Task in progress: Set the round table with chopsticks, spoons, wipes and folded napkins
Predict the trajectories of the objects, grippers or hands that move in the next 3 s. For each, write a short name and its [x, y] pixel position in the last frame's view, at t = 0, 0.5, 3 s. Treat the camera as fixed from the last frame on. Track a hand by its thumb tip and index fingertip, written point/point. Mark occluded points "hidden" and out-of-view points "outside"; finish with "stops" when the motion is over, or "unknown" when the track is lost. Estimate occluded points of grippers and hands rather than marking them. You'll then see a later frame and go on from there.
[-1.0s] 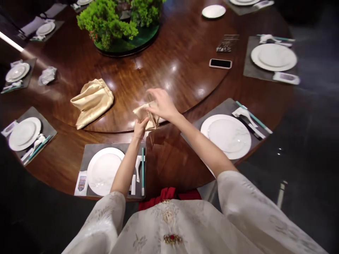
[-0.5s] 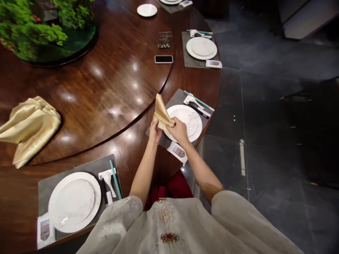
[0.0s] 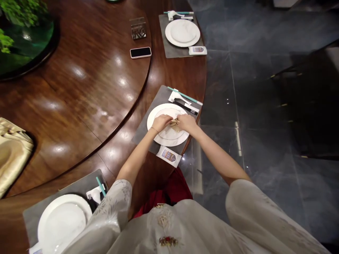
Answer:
right hand: [177, 122]/[178, 121] [174, 122]/[178, 109] unknown

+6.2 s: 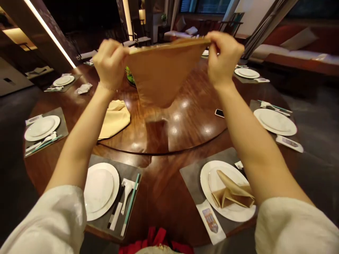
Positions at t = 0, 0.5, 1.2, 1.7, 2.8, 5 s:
gold satin napkin: [164, 72] [155, 122] [156, 122] [156, 124] [155, 131] [153, 136]
left hand: [127, 57]/[126, 61] [143, 144]/[143, 146] [142, 142]/[141, 140] [140, 140]/[140, 142] [140, 147]/[139, 145] [139, 145]/[138, 141]
right hand: [210, 50]/[201, 44] [172, 144]/[169, 144] [171, 141]/[171, 138] [173, 140]/[174, 144] [171, 146]/[172, 141] [168, 144]/[167, 141]

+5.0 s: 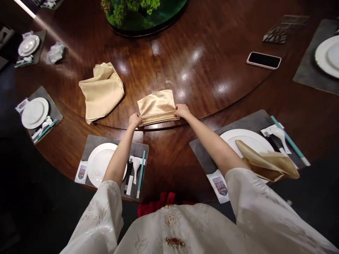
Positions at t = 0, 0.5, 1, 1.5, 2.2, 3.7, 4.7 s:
gold satin napkin: [157, 108] [156, 108] [159, 116] [146, 116] [150, 114] [145, 115] [121, 167]
left hand: [142, 121]/[139, 118] [139, 114]/[136, 115] [148, 125]/[150, 119] [159, 132]/[160, 124] [145, 119]/[145, 119] [137, 114]/[138, 114] [115, 166]/[116, 158]
right hand: [176, 115]/[175, 112] [175, 110]/[176, 112] [179, 121]/[180, 120] [149, 118]/[152, 110] [156, 118]/[158, 116] [151, 114]/[152, 116] [111, 163]/[115, 163]

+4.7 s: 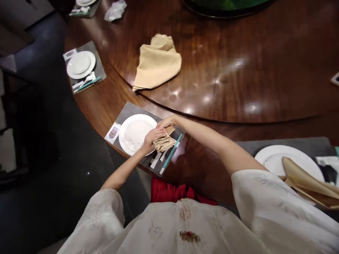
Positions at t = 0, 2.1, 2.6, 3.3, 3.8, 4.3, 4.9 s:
gold satin napkin: [164, 140] [140, 131] stops
gold satin napkin: [157, 64] hidden hidden outside outside outside outside
left hand: [161, 137]/[162, 131] [98, 157]/[96, 145] unknown

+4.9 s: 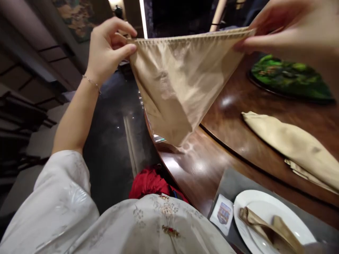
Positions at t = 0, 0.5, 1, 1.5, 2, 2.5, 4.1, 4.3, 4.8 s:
gold satin napkin: [180, 85] [228, 74] [235, 80] [221, 104] [221, 104] [220, 104] [223, 108] [223, 108] [219, 112]
left hand: [140, 51]/[135, 38] [222, 36]/[222, 32] [209, 88]/[211, 88] [197, 111]/[196, 112] [197, 112]/[197, 110] [199, 110]/[196, 110] [200, 110]/[201, 108] [203, 107]/[202, 107] [197, 116]/[201, 116]
right hand: [236, 48]/[243, 40] [291, 26]/[296, 26] [252, 97]/[250, 96] [223, 127]/[222, 129] [222, 126]/[225, 126] [223, 126]/[222, 129] [224, 125]/[226, 126] [227, 125]/[225, 128] [214, 127]/[216, 126]

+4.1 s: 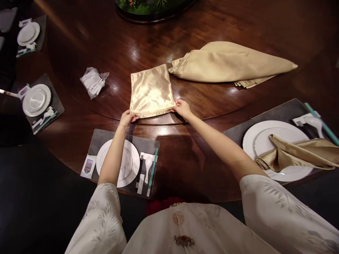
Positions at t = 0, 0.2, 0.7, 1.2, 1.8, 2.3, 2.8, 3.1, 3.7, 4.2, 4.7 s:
gold satin napkin: [152, 92] [152, 93] [153, 99] [154, 100] [154, 101] [153, 99] [156, 107] [155, 108] [156, 110] [155, 109] [158, 109]
left hand: [136, 116]/[134, 114] [135, 112]/[134, 113] [142, 124]/[144, 119] [135, 117]/[134, 115] [139, 118]/[136, 115] [136, 111]/[135, 108] [138, 115]/[136, 109] [141, 126]/[145, 117] [140, 114]/[140, 108] [153, 122]/[156, 111] [147, 104]/[152, 102]
right hand: [172, 107]/[174, 107] [175, 105]/[176, 110] [169, 120]/[167, 114] [173, 115]/[174, 114] [173, 113]/[175, 108] [172, 105]/[175, 105] [175, 115]/[172, 114] [170, 124]/[168, 115] [173, 112]/[177, 107] [166, 112]/[167, 110] [160, 117]/[161, 118]

